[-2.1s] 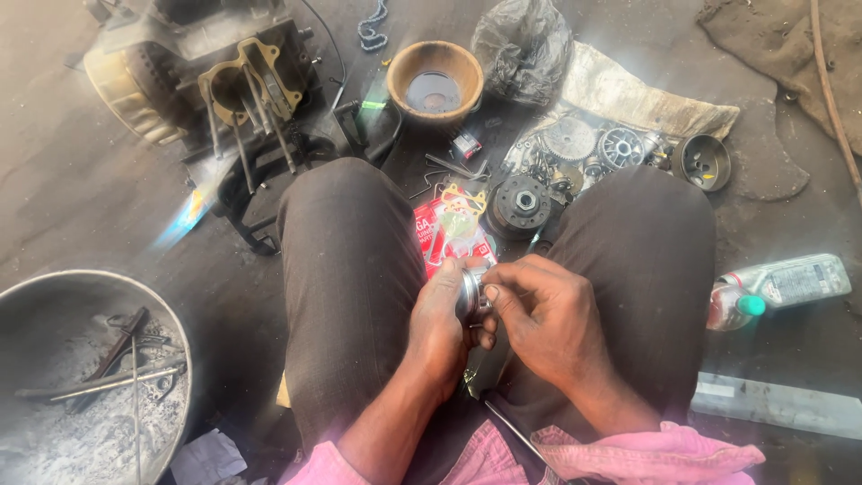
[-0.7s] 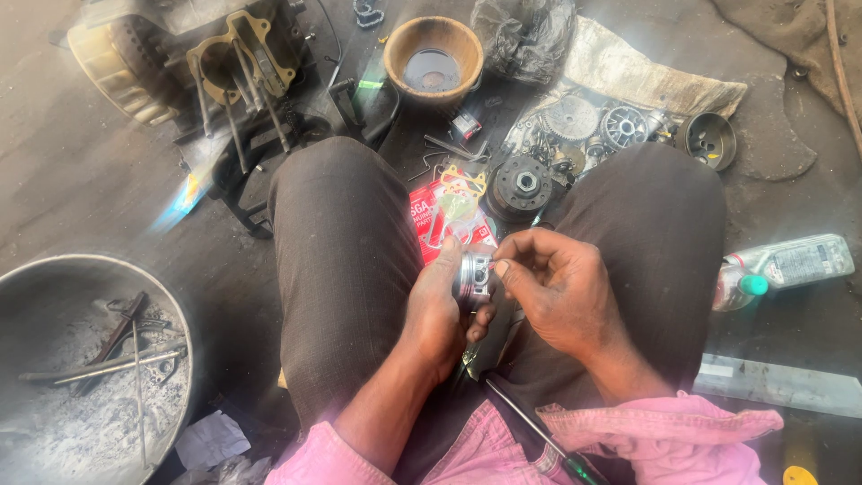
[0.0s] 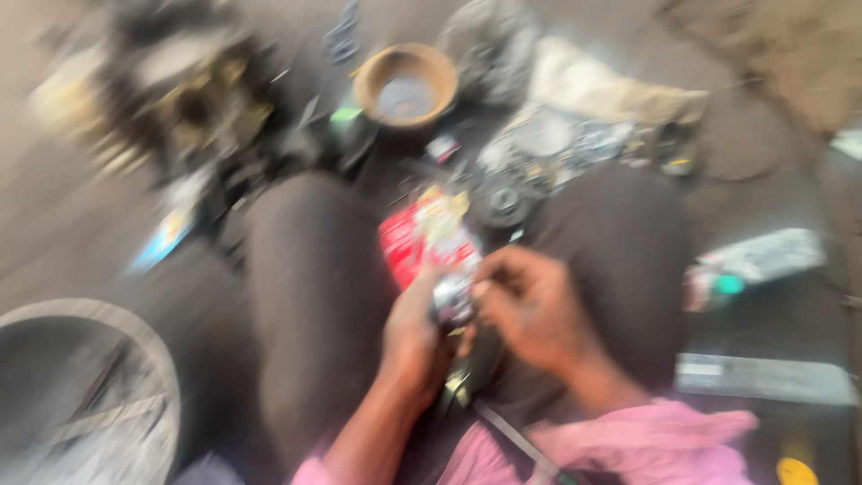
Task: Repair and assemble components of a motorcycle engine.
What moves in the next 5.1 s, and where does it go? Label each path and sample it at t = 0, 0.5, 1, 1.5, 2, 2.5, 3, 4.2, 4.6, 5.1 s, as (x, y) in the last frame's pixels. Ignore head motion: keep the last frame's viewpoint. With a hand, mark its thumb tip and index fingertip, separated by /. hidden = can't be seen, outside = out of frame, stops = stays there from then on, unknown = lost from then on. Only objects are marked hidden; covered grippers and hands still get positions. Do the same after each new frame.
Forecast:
silver piston: (453, 299) (463, 291) (468, 288) (465, 291) (468, 292) (483, 346) (499, 390) (505, 375) (509, 376) (512, 369)
left hand: (430, 268)/(468, 277) (444, 273)/(461, 257) (447, 274)/(462, 256) (444, 277)/(469, 254) (452, 284)/(471, 263) (462, 322)/(490, 305) (476, 355)/(528, 346) (492, 371)/(510, 344) (495, 377)/(513, 355) (502, 380)/(515, 354)
right hand: (478, 288)/(475, 282) (489, 287)/(488, 280) (486, 282)/(497, 273) (488, 283)/(495, 272) (490, 289)/(494, 278) (522, 341)/(526, 327) (533, 396)/(541, 372) (532, 381)/(540, 377) (538, 370)/(550, 372) (544, 373)/(550, 381)

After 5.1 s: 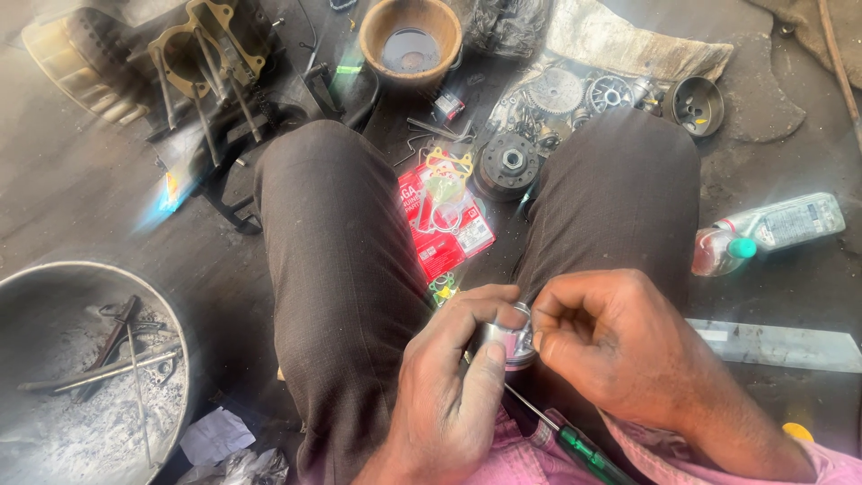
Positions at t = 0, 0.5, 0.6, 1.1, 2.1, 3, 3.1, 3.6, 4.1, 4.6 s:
silver piston: (506, 335) (501, 332) (499, 332) (498, 330) (495, 327) (489, 334) (487, 334) (499, 350) stops
left hand: (496, 347)/(509, 319) (485, 344)/(502, 319) (483, 340)/(502, 321) (481, 336)/(502, 317) (477, 335)/(498, 312) (463, 323)/(495, 300) (458, 321)/(493, 298) (471, 327)/(514, 307) (482, 340)/(517, 318) (487, 339)/(522, 321)
right hand: (542, 339)/(548, 347) (547, 331)/(552, 337) (546, 332)/(547, 345) (527, 330)/(532, 341) (524, 326)/(529, 324) (526, 341)/(518, 317) (527, 347)/(517, 318) (537, 361)/(526, 330) (532, 361)/(529, 346) (531, 360)/(529, 348)

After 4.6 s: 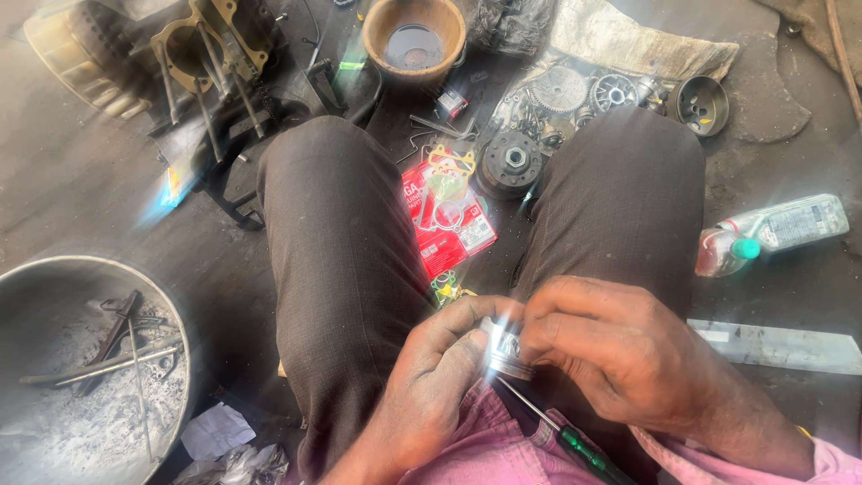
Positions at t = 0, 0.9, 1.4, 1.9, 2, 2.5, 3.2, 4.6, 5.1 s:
silver piston: (504, 348) (499, 353) (499, 358) (495, 353) (495, 351) (485, 343) (443, 323) (388, 278) (388, 275)
green-handled screwdriver: (556, 428) (556, 428) (556, 428) (556, 428) (556, 428) (556, 428) (556, 428) (390, 273) (382, 272)
left hand: (485, 337)/(522, 319) (476, 341)/(512, 325) (482, 348)/(520, 332) (474, 346)/(506, 317) (474, 346)/(504, 315) (512, 362)/(510, 301) (456, 329)/(458, 286) (403, 286)/(373, 251) (407, 288)/(373, 250)
right hand: (530, 359)/(528, 346) (530, 360)/(525, 345) (530, 369)/(526, 353) (520, 362)/(519, 349) (519, 355)/(519, 344) (511, 347)/(505, 334) (531, 331)/(524, 314) (430, 287)/(412, 281) (429, 291)/(417, 279)

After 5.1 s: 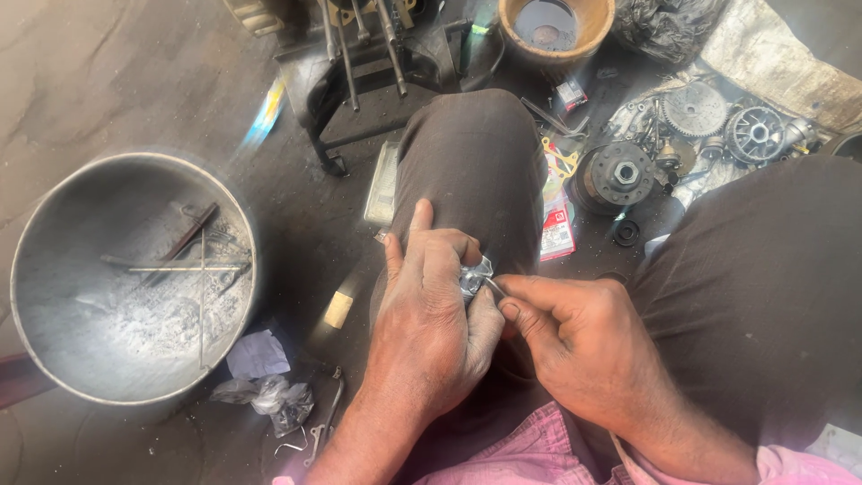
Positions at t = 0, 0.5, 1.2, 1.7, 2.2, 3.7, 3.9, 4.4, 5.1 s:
green-handled screwdriver: (497, 288) (481, 291) (471, 294) (479, 299) (478, 296) (478, 308) (590, 312) (573, 280) (589, 265)
left hand: (487, 296)/(466, 248) (483, 300)/(459, 247) (480, 296)/(461, 245) (482, 292)/(459, 251) (482, 294)/(460, 249) (474, 298)/(457, 250) (486, 308)/(459, 253) stops

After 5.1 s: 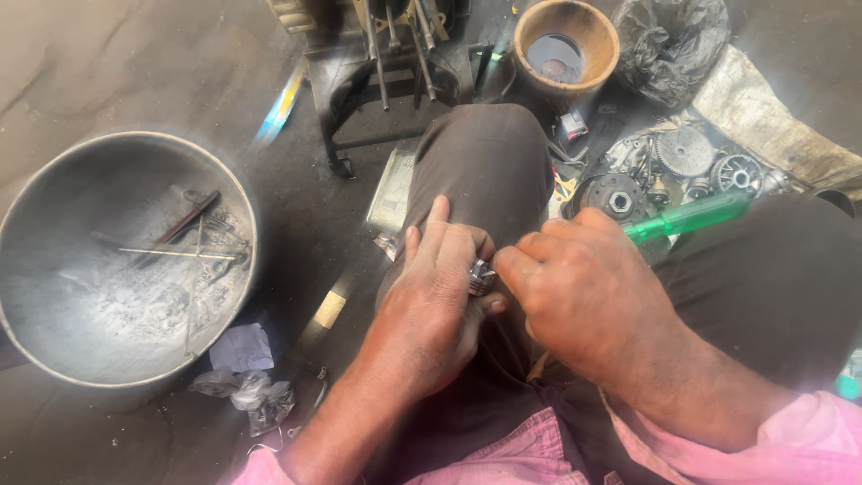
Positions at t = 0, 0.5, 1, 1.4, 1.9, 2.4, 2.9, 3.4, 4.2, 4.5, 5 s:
silver piston: (480, 276) (474, 283) (650, 384) (731, 408) (671, 344) (593, 315) (568, 291) (569, 296) (615, 322) (610, 328) (646, 355)
green-handled screwdriver: (630, 233) (637, 304) (642, 351) (643, 371) hidden hidden hidden hidden hidden hidden hidden
left hand: (494, 301)/(484, 245) (509, 316)/(477, 263) (689, 481)/(646, 331) outside/(725, 365) (730, 402)/(674, 313) (584, 278)/(604, 257) (522, 249)/(580, 255) (520, 275)/(565, 245) (604, 350)/(588, 263) (571, 320)/(582, 247) (610, 350)/(623, 286)
right hand: (519, 284)/(522, 283) (603, 301)/(594, 281) (621, 270)/(607, 267) (626, 263)/(611, 262) (643, 257)/(625, 250) (531, 323)/(526, 313) (534, 404)/(517, 377) (595, 325)/(601, 290) (651, 326)/(648, 287) (710, 323)/(712, 291) (778, 351)/(855, 306)

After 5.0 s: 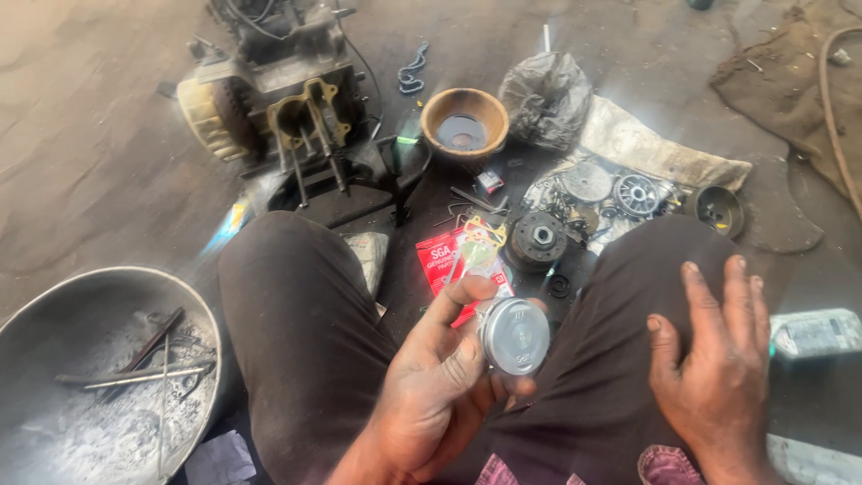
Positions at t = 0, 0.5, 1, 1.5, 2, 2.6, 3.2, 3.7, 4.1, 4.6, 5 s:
silver piston: (513, 335) (510, 337) (521, 347) (515, 347) (522, 353) (526, 365) (518, 356) (511, 346) (510, 341) (515, 350) (518, 355)
left hand: (476, 335)/(493, 288) (510, 357)/(506, 297) (516, 366)/(513, 306) (508, 364)/(509, 306) (490, 363)/(510, 301) (510, 381)/(518, 322) (509, 376)/(514, 313) (504, 366)/(504, 305) (502, 360)/(501, 302) (506, 371)/(508, 311) (509, 375)/(513, 316)
right hand: (655, 320)/(692, 269) (546, 392)/(570, 314) (523, 385)/(542, 313) (515, 394)/(532, 309) (521, 411)/(568, 304) (526, 401)/(629, 342) (517, 395)/(593, 313) (514, 388)/(579, 297) (514, 381)/(569, 294) (516, 392)/(580, 311) (516, 399)/(588, 322)

